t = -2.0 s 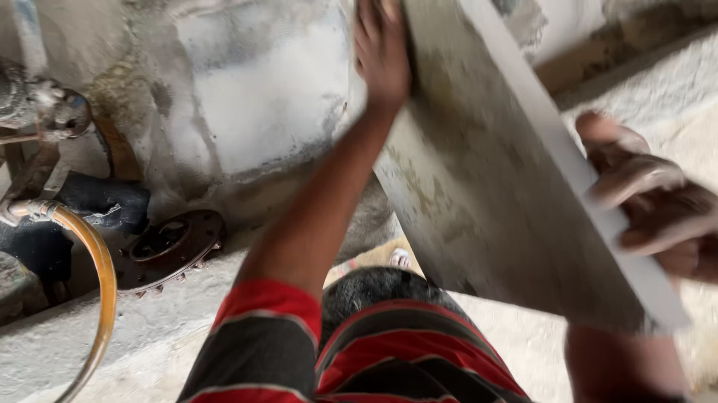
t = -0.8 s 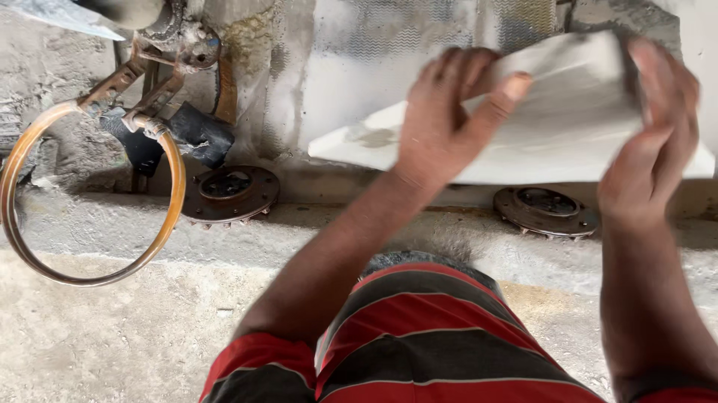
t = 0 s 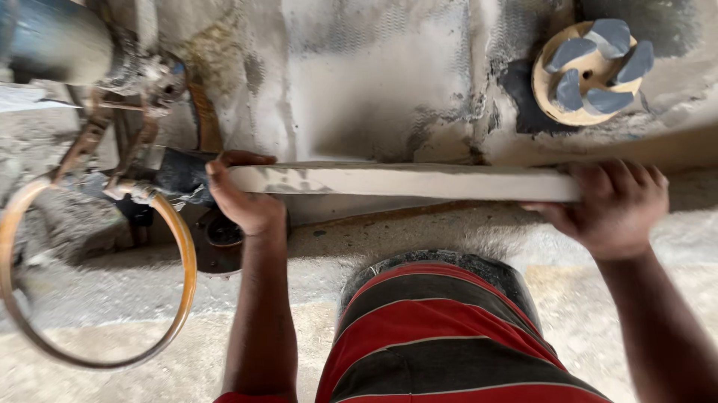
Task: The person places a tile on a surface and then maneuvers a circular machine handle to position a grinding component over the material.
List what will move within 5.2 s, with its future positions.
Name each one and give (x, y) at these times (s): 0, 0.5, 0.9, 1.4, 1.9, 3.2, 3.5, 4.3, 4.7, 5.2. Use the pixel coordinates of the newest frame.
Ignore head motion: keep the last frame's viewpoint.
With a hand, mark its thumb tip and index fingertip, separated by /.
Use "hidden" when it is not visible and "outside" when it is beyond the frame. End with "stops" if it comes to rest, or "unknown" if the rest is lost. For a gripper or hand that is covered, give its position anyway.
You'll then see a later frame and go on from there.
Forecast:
grey square stone tile: (415, 182) (419, 165) (414, 136) (437, 110) (420, 136) (474, 19) stops
polishing machine with orange ring handle: (95, 179) (95, 179) (95, 179) (95, 179) (95, 179) (95, 179) (108, 212) (28, 190) (23, 182) (59, 187)
rusty round grinding disc: (222, 235) (222, 235) (222, 235) (222, 235) (222, 235) (222, 235) (241, 265) outside (107, 97) (182, 79)
left hand: (209, 165)/(246, 160) (212, 178)/(225, 159) (213, 135)/(222, 133) (411, 206)/(404, 174) (402, 227)/(390, 187) (277, 371)/(246, 370) (256, 357)/(265, 389) (156, 362)/(167, 382) (158, 352)/(167, 376) (179, 384)/outside
right hand: (527, 197)/(577, 171) (530, 162)/(574, 130) (451, 131)/(465, 80) unknown

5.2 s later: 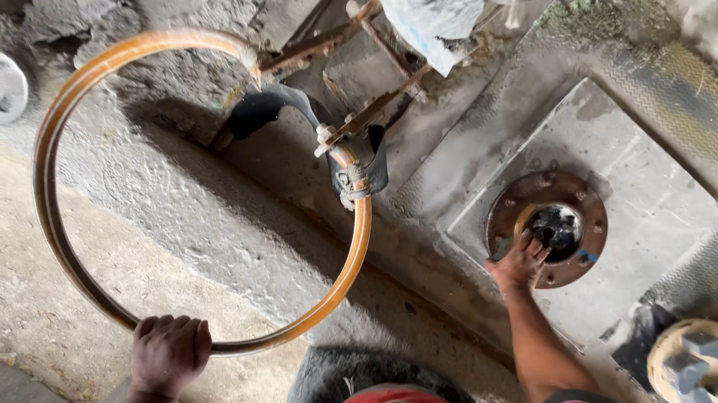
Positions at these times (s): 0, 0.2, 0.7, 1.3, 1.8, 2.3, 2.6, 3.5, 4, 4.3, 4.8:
polishing machine with orange ring handle: (297, 106) (329, 126) (346, 140) (597, 354) outside outside outside outside outside (669, 342) (665, 358)
rusty round grinding disc: (547, 228) (620, 237) stops
left hand: (204, 320)/(197, 342) (214, 349)/(203, 374) (271, 379)/(253, 399) outside outside (679, 265)/(674, 254) (622, 156)/(614, 132) outside (543, 129)/(475, 60) (411, 367)/(392, 353) (398, 375)/(389, 374)
right hand: (488, 261)/(533, 228) (506, 285)/(543, 259) (475, 402)/(471, 371) outside outside outside outside outside outside outside outside

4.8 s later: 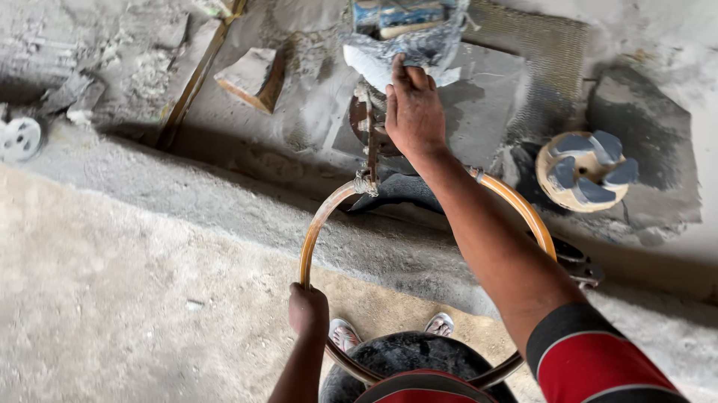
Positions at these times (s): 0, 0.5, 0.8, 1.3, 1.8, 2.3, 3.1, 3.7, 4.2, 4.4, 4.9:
polishing machine with orange ring handle: (393, 177) (417, 193) (424, 195) (412, 199) (389, 198) (387, 199) (389, 219) (384, 222) (387, 228) (382, 230) (375, 234)
rusty round grinding disc: (372, 118) (393, 137) (391, 144) (383, 149) (382, 144) (383, 144) (379, 154) (371, 160) (362, 168) stops
dark round studded grinding disc: (572, 263) (572, 263) (572, 263) (572, 263) (572, 263) (572, 263) (536, 286) (508, 303) (518, 323) (493, 324) (395, 241)
left hand: (309, 286)/(306, 291) (344, 306)/(340, 308) (359, 311)/(355, 313) (345, 313)/(343, 317) (305, 302)/(303, 298) (298, 299)/(295, 296) (303, 324)/(304, 324) (315, 335)/(316, 338) (322, 339)/(323, 340) (320, 340)/(321, 341) (316, 339)/(315, 339)
right hand: (389, 91)/(402, 53) (569, 249)/(594, 236) (590, 271)/(592, 281) (582, 276)/(585, 284) (541, 289)/(543, 301) (532, 293)/(532, 301) (463, 298)/(466, 277) (504, 328)/(514, 293) (516, 331)/(520, 310) (512, 335)/(502, 290) (453, 257)/(421, 217)

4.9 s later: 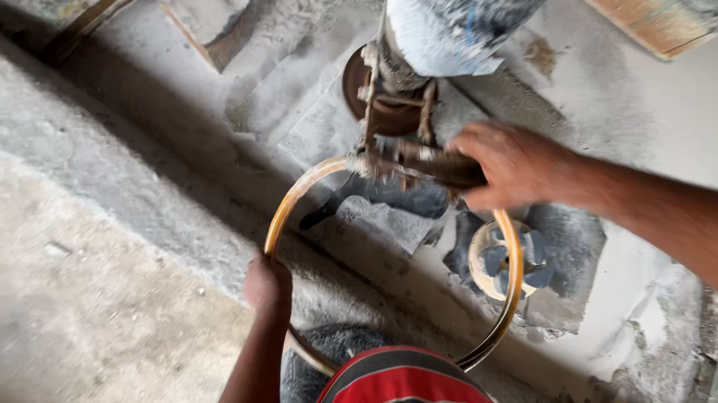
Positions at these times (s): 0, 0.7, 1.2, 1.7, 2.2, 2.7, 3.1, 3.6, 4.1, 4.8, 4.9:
polishing machine with orange ring handle: (393, 162) (407, 150) (402, 161) (363, 156) (352, 148) (351, 151) (358, 155) (369, 162) (364, 164) (359, 155) (356, 150)
rusty round grinding disc: (385, 95) (357, 75) (352, 77) (351, 71) (412, 90) (418, 92) (405, 91) (338, 74) (334, 74) (409, 88) (413, 83)
dark round studded grinding disc: (432, 166) (382, 94) stops
left hand: (273, 261)/(269, 262) (293, 258)/(288, 256) (286, 265)/(281, 263) (222, 234)/(220, 238) (197, 207)/(192, 208) (205, 212)/(198, 213) (218, 214)/(212, 224) (239, 238)/(240, 244) (235, 243)/(237, 247) (214, 213)/(211, 219) (208, 205)/(205, 211)
right hand: (475, 199)/(455, 154) (516, 197)/(524, 205) (513, 212)/(530, 221) (456, 231)/(474, 232) (435, 229)/(454, 209) (434, 231)/(447, 217) (443, 233)/(451, 222) (462, 225)/(464, 226) (462, 228)/(467, 234) (443, 234)/(449, 246) (440, 232)/(446, 243)

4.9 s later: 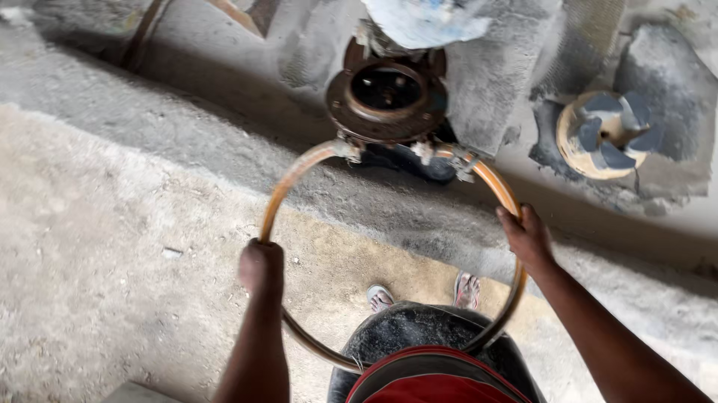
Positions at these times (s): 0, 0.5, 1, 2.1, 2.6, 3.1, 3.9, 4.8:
polishing machine with orange ring handle: (386, 149) (370, 135) (382, 131) (375, 118) (376, 116) (372, 113) (386, 100) (387, 130)
rusty round grinding disc: (426, 58) (437, 55) (441, 44) (437, 18) (442, 15) (445, 10) (428, 15) (407, 32)
left hand: (267, 243)/(266, 248) (244, 228)/(237, 237) (269, 231)/(263, 237) (270, 227)/(268, 234) (270, 227)/(265, 228) (265, 220)/(258, 224) (291, 227)/(286, 229) (294, 246)/(289, 247)
right hand: (498, 210)/(508, 219) (481, 201)/(490, 208) (501, 189)/(513, 194) (520, 199)/(534, 190) (519, 197)/(532, 189) (517, 199)/(530, 193) (546, 169)/(555, 170) (538, 199)/(545, 206)

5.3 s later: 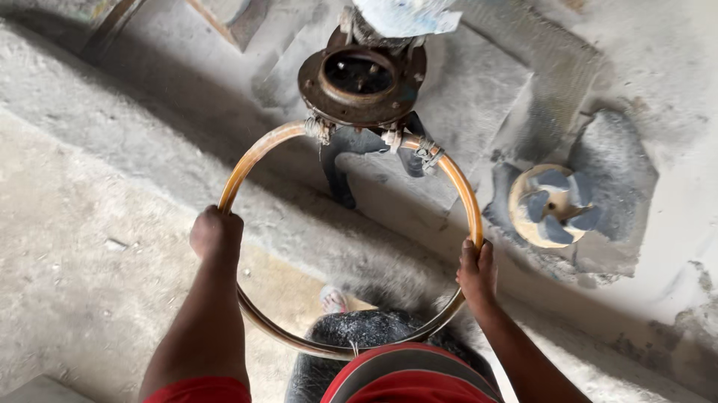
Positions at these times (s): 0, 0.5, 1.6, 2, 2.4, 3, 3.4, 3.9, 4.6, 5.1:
polishing machine with orange ring handle: (355, 134) (359, 130) (369, 145) (371, 151) (371, 153) (369, 149) (372, 143) (365, 135) (386, 126) (409, 133)
rusty round grinding disc: (409, 54) (419, 56) (418, 68) (352, 58) (348, 59) (357, 55) (419, 65) (434, 59) hidden hidden
left hand: (226, 214)/(221, 217) (227, 202)/(220, 205) (248, 210)/(241, 224) (254, 221)/(249, 235) (253, 224)/(249, 234) (247, 217)/(243, 225) (244, 207)/(239, 218) (230, 193)/(223, 210) (250, 197)/(242, 206) (287, 216)/(282, 224)
right hand: (465, 242)/(466, 247) (462, 243)/(464, 243) (462, 193)/(472, 197) (464, 192)/(475, 198) (464, 192)/(476, 198) (463, 195)/(471, 210) (461, 196)/(469, 210) (458, 191)/(464, 206) (481, 180)/(487, 195) (508, 174)/(513, 187)

